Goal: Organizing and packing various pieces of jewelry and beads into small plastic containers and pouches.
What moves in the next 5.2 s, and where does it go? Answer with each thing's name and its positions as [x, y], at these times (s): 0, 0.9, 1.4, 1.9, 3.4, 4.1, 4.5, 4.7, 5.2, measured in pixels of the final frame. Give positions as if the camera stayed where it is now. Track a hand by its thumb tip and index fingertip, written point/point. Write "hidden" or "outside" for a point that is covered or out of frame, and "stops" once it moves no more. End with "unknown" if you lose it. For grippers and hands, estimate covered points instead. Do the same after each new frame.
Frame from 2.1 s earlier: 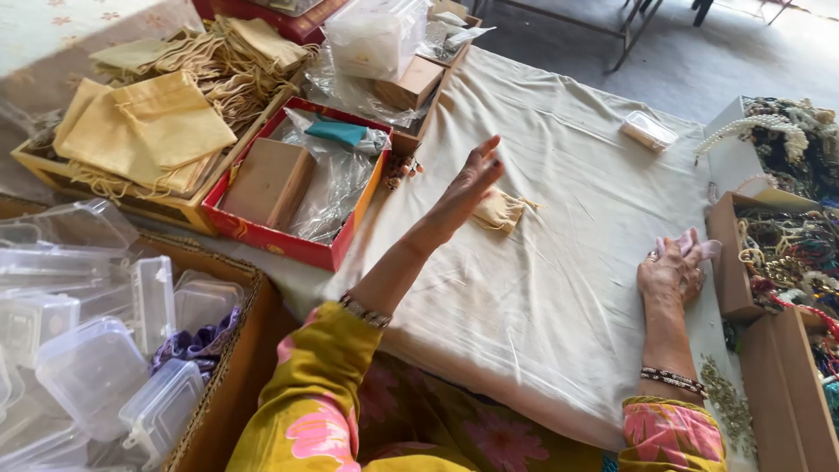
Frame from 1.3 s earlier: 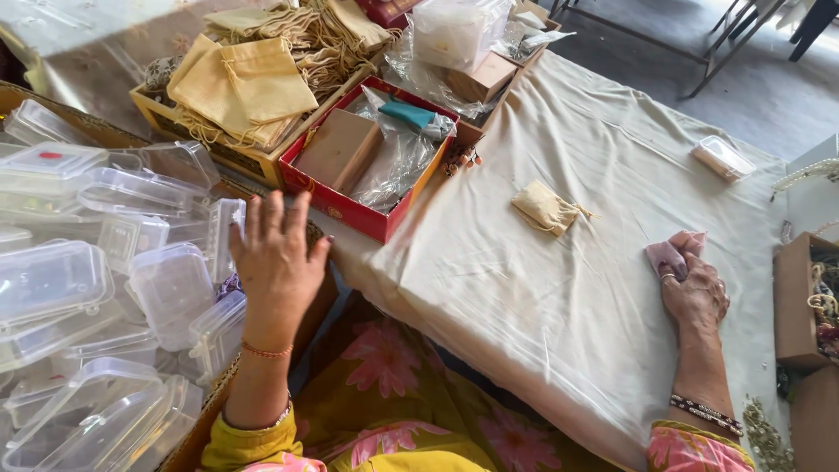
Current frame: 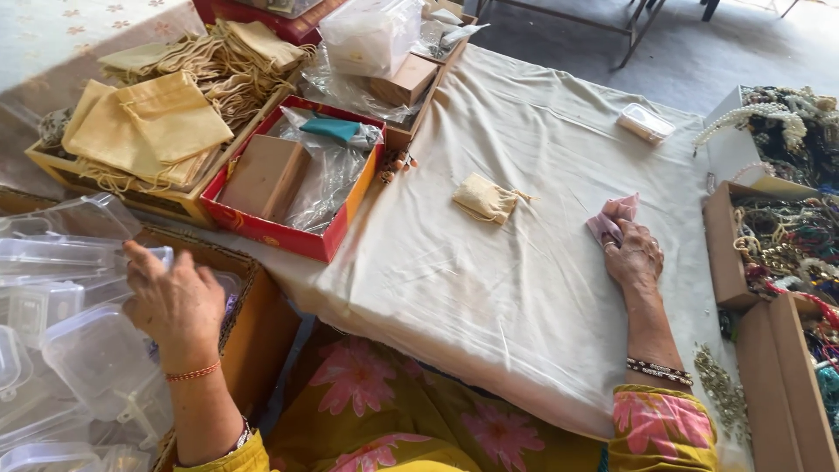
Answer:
clear plastic box with red dot: [156, 265] [498, 208] [535, 191] [561, 236] [564, 248] [560, 233] [573, 245] [563, 225] [569, 248]
pink wiping cloth: [613, 219] [620, 222] [642, 192] [598, 200] [566, 214] [532, 208] [601, 222] stops
left hand: [209, 273]/[190, 260] [488, 193]/[489, 157] [512, 180]/[500, 155] [547, 245]/[552, 197] [571, 267]/[568, 243] [558, 246]/[556, 227] [570, 244]/[567, 223] [560, 227]/[556, 213] [568, 251]/[559, 225]
right hand: [603, 239]/[618, 219] [615, 245]/[622, 223] [633, 227]/[639, 199] [600, 228]/[583, 203] [586, 221]/[580, 216] [541, 234]/[539, 212] [613, 217]/[586, 216] [611, 222]/[593, 197] [627, 218]/[605, 206]

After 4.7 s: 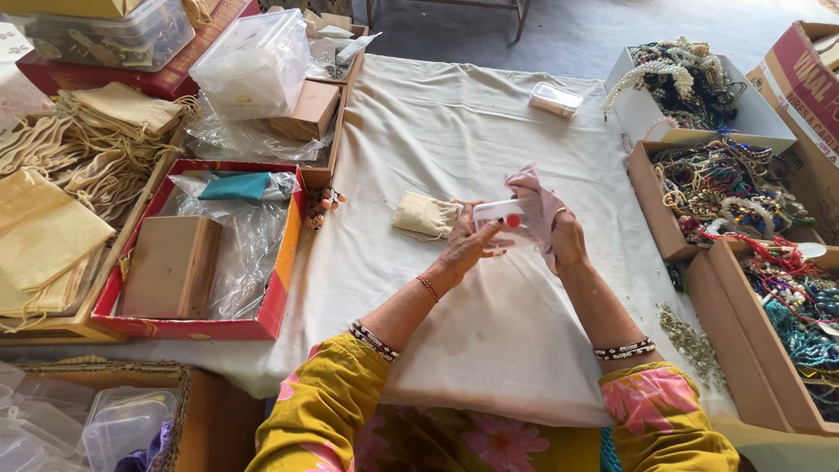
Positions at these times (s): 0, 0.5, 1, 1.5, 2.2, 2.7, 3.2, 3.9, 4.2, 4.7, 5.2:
clear plastic box with red dot: [502, 220] [514, 241] [511, 245] [470, 206] [500, 230] [507, 240] [499, 222] [505, 235] [470, 196] [503, 237] [497, 240]
pink wiping cloth: [536, 203] [537, 206] [527, 198] [506, 225] [524, 192] [516, 199] [531, 203] [524, 198] [508, 214] [532, 195] [505, 207]
left hand: [499, 221]/[492, 206] [512, 242]/[498, 217] [519, 242]/[506, 207] [469, 194]/[447, 185] [500, 221]/[495, 207] [507, 227]/[509, 217] [488, 211]/[496, 199] [511, 250]/[489, 195] [487, 219]/[452, 180] [508, 254]/[496, 220] [499, 240]/[495, 224]
right hand: [545, 205]/[522, 185] [557, 197]/[535, 190] [548, 201]/[525, 192] [504, 225]/[494, 205] [521, 219]/[519, 204] [531, 203]/[522, 200] [548, 204]/[528, 183] [541, 199]/[521, 181] [515, 210]/[497, 198] [528, 208]/[531, 197] [516, 216]/[515, 209]

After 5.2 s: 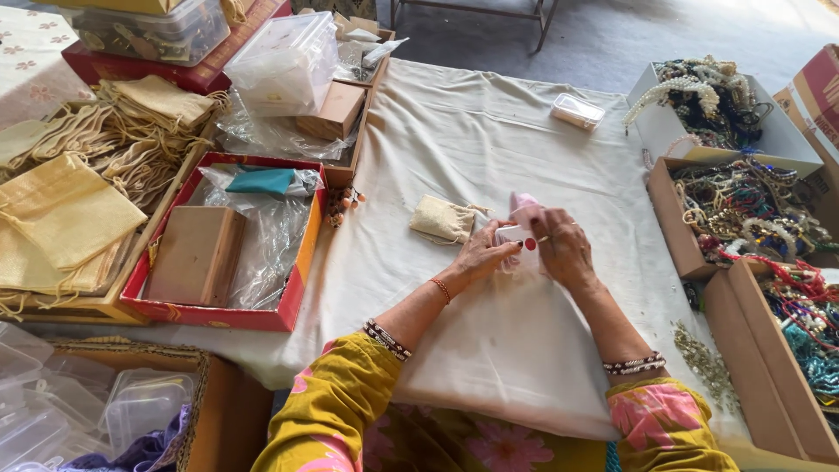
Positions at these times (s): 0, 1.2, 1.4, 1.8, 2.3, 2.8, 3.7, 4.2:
clear plastic box with red dot: [516, 245] [523, 246] [508, 218] [491, 206] [515, 220] [523, 217] [509, 204] [518, 226]
pink wiping cloth: [527, 212] [531, 209] [538, 231] [541, 223] [552, 211] [494, 215] [543, 245] [539, 256]
left hand: [520, 246]/[516, 229] [520, 237]/[515, 204] [507, 218]/[493, 186] [484, 200]/[460, 191] [514, 228]/[503, 205] [507, 235]/[506, 218] [498, 204]/[492, 191] [526, 253]/[492, 189]
right hand: [538, 222]/[536, 215] [556, 207]/[530, 197] [546, 215]/[526, 202] [551, 208]/[531, 203] [563, 207]/[550, 199] [494, 254]/[501, 216] [557, 209]/[532, 209] [552, 209]/[524, 206]

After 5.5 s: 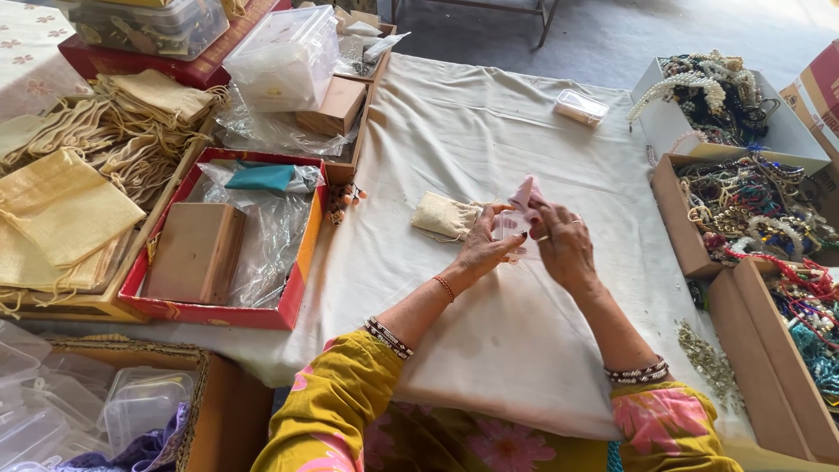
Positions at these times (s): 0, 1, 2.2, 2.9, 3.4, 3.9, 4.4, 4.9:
clear plastic box with red dot: [513, 232] [510, 214] [522, 231] [498, 211] [516, 215] [520, 214] [523, 225] [514, 214]
pink wiping cloth: [528, 198] [550, 206] [595, 216] stops
small cream drawstring pouch: [444, 216] [444, 216] [444, 216] [444, 216] [444, 216] [455, 216] [503, 191] [504, 226]
left hand: [524, 236]/[512, 207] [509, 218]/[483, 180] [503, 212]/[497, 189] [470, 192]/[464, 183] [483, 196]/[474, 178] [446, 229]/[458, 205] [507, 214]/[520, 196] [529, 263]/[532, 249]
right hand: [536, 218]/[535, 205] [529, 223]/[531, 202] [569, 201]/[547, 214] [550, 226]/[556, 222] [546, 211]/[536, 216] [552, 209]/[544, 215] [540, 213]/[529, 221] [541, 213]/[531, 225]

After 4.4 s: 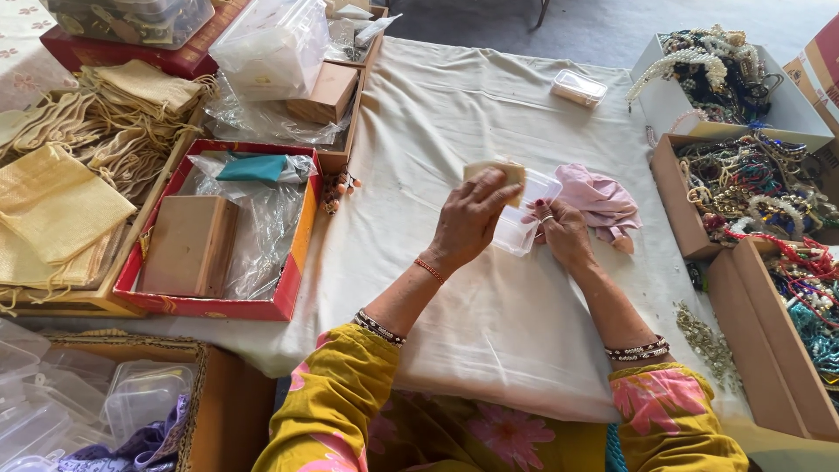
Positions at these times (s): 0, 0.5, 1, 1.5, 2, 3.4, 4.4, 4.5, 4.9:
clear plastic box with red dot: [522, 214] [512, 202] [508, 204] [498, 206] [499, 207] [493, 203] stops
small cream drawstring pouch: [496, 181] [498, 217] [499, 223] [490, 227] [485, 227] stops
left hand: [504, 203]/[518, 184] [527, 252]/[531, 238] [480, 191]/[471, 170] [471, 185]/[484, 188] [470, 186]/[486, 192] [464, 184]/[480, 187] [460, 180]/[479, 182] stops
right hand: [538, 201]/[527, 209] [540, 201]/[529, 213] [541, 198]/[527, 208] [534, 204]/[544, 199] [482, 259]/[478, 238] [489, 248]/[485, 219] [483, 249]/[476, 239] [479, 252]/[473, 240] [507, 218]/[506, 202]

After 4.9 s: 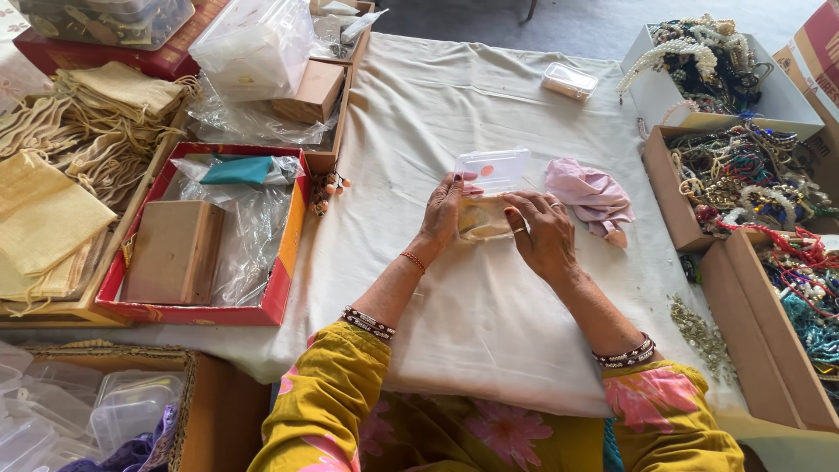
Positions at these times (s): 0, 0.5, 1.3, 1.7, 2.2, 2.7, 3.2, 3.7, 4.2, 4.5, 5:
clear plastic box with red dot: [489, 195] [488, 193] [493, 197] [491, 203] [495, 192] [488, 199] [502, 203] [502, 206] stops
small cream drawstring pouch: [484, 218] [486, 214] [491, 204] [492, 208] [495, 199] [488, 200] [502, 208] [502, 210] [502, 211] stops
left hand: [457, 175]/[477, 177] [454, 171]/[475, 173] [452, 169]/[473, 171] [483, 211]/[481, 176] [476, 189]/[466, 155] [460, 171]/[473, 175] [487, 190]/[486, 171] [489, 204]/[487, 175] [478, 202]/[486, 186] [483, 204]/[487, 199] [479, 203]/[484, 199]
right hand: [507, 212]/[505, 196] [516, 205]/[516, 193] [539, 193]/[525, 190] [528, 199]/[523, 193] [540, 189]/[535, 184] [506, 216]/[511, 188] [532, 194]/[528, 182] [524, 199]/[528, 181] [522, 202]/[522, 189] stops

